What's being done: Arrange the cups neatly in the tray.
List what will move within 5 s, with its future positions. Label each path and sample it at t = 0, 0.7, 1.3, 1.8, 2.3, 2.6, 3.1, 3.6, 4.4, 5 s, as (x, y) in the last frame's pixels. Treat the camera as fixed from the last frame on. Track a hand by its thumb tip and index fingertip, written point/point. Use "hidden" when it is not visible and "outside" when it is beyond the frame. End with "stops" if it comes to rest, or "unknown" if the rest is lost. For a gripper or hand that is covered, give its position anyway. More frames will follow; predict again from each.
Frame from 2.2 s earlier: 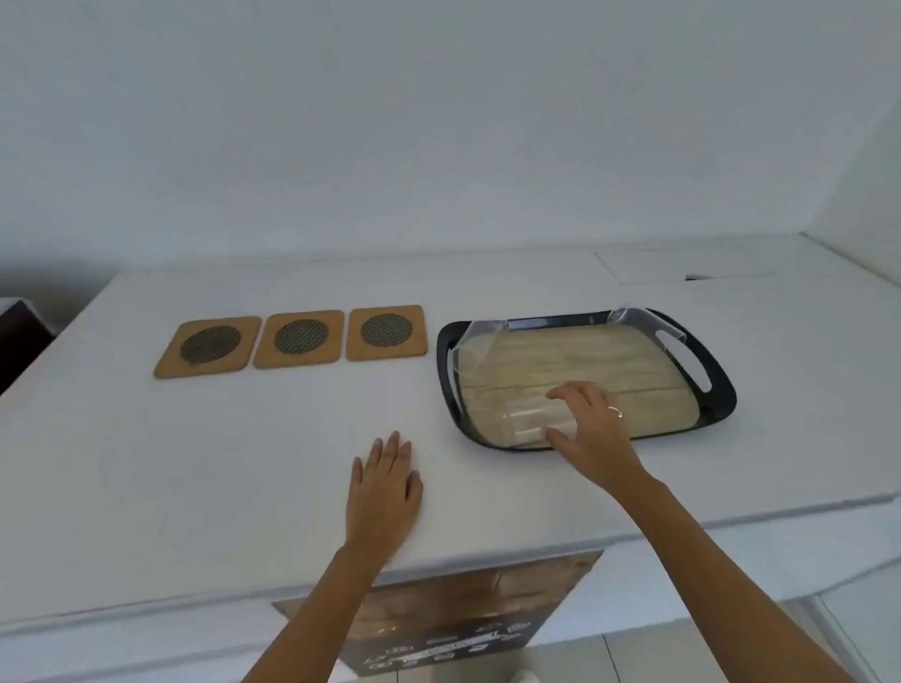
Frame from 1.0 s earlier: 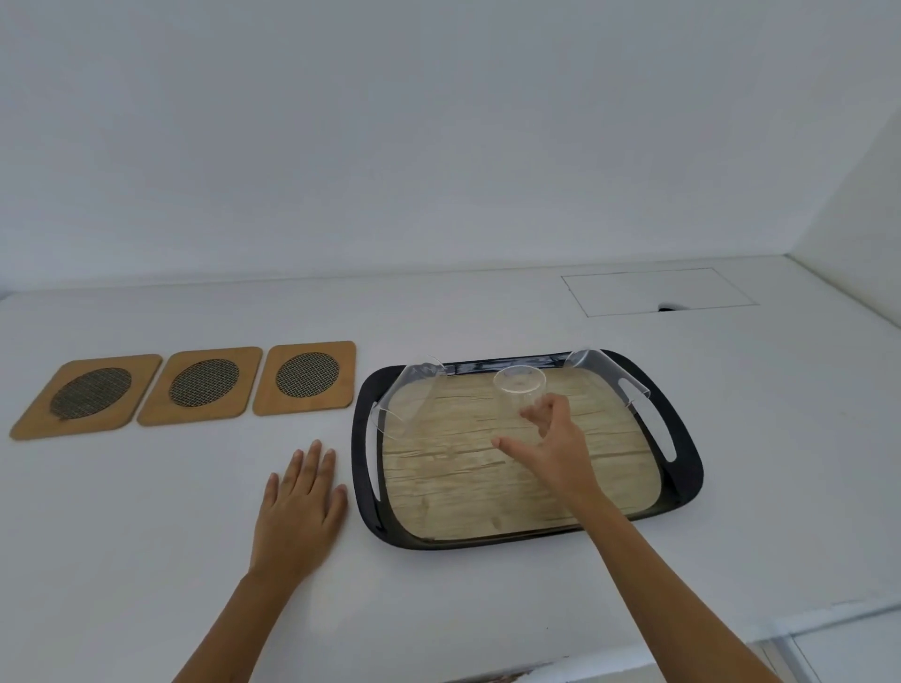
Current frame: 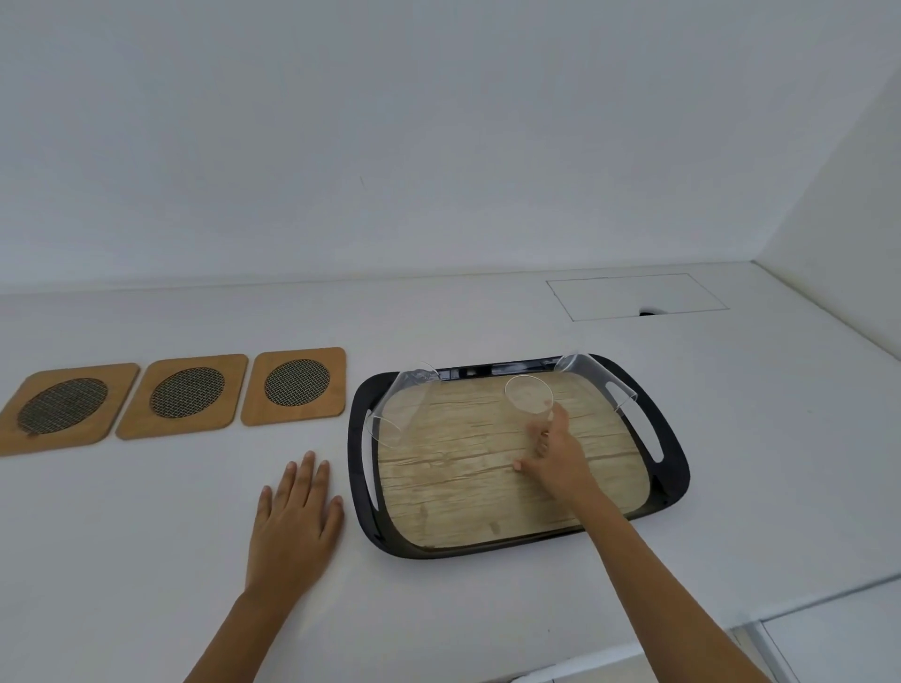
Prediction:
clear drinking glass: (594, 380) (587, 377) (586, 374) (603, 411) stops
clear drinking glass: (404, 400) (404, 400) (404, 400) (404, 400) (404, 400) (404, 400) (406, 400) (411, 397) (425, 412) (429, 415)
left hand: (336, 498)/(321, 460) (335, 500)/(317, 459) (336, 498)/(318, 462) (335, 491)/(320, 457) (336, 492)/(320, 455) (335, 490)/(320, 456) (397, 400)/(389, 369) (432, 414)/(394, 370) (454, 445)/(421, 403) (443, 453)/(377, 388)
right hand: (511, 466)/(539, 411) (576, 412)/(605, 377) (563, 402)/(603, 382) (563, 432)/(607, 417) (562, 436)/(608, 412) (588, 456)/(622, 437) (563, 508)/(564, 498) stops

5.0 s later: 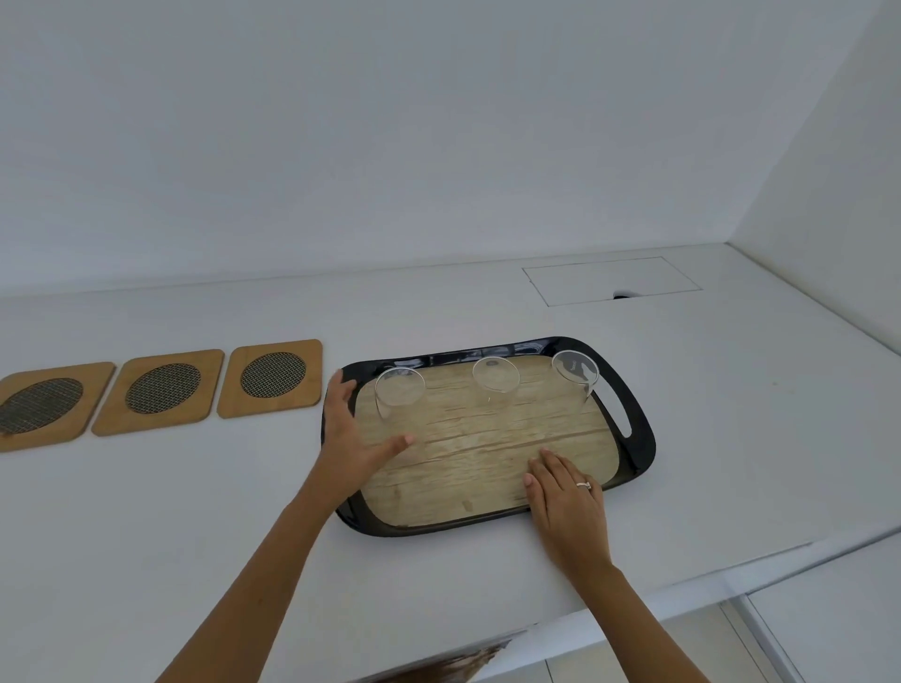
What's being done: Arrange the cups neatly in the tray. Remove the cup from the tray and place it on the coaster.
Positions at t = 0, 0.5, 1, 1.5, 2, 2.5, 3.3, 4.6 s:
clear drinking glass: (569, 380) (569, 380) (568, 377) (481, 266) (274, 304) (260, 338) (272, 346) (272, 346)
clear drinking glass: (403, 399) (403, 399) (403, 399) (403, 399) (403, 399) (403, 399) (403, 399) (305, 353)
left hand: (412, 433)/(348, 374) (303, 458)/(298, 444) (310, 475)/(301, 445) (226, 468)/(226, 437) (175, 467)/(178, 435) (179, 471)/(180, 438) (206, 470)/(213, 438) (164, 466)/(170, 435)
right hand: (533, 479)/(532, 469) (545, 424)/(582, 407) (534, 403)/(579, 377) (445, 299)/(492, 265) (251, 333)/(297, 293) (238, 369)/(279, 331) (316, 349)/(344, 329) (281, 378)/(312, 350)

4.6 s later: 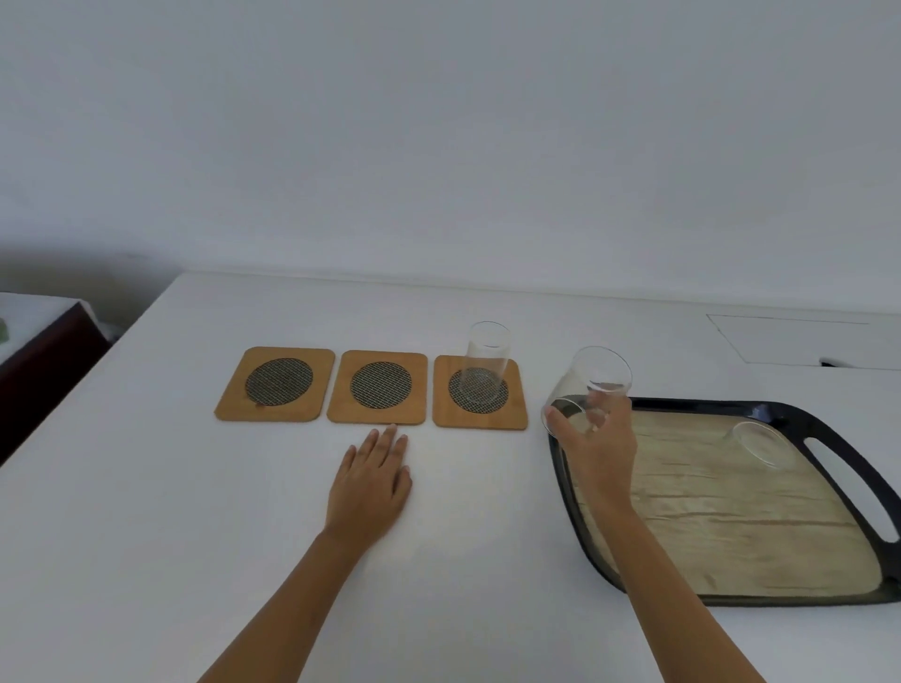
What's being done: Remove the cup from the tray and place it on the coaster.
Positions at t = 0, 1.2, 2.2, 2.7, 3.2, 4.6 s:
clear drinking glass: (745, 451) (745, 451) (745, 451) (749, 458) (676, 403) (237, 360)
clear drinking glass: (586, 391) (385, 354) stops
left hand: (403, 468)/(401, 436) (313, 472)/(317, 434) (392, 501)/(391, 469) (408, 512)/(400, 483) (401, 512)/(400, 477) (261, 391)/(225, 362)
right hand: (547, 410)/(587, 388) (358, 370)/(399, 347) (636, 382)/(652, 358) (721, 453)/(762, 427) (657, 398)/(723, 377) (299, 460)/(338, 433)

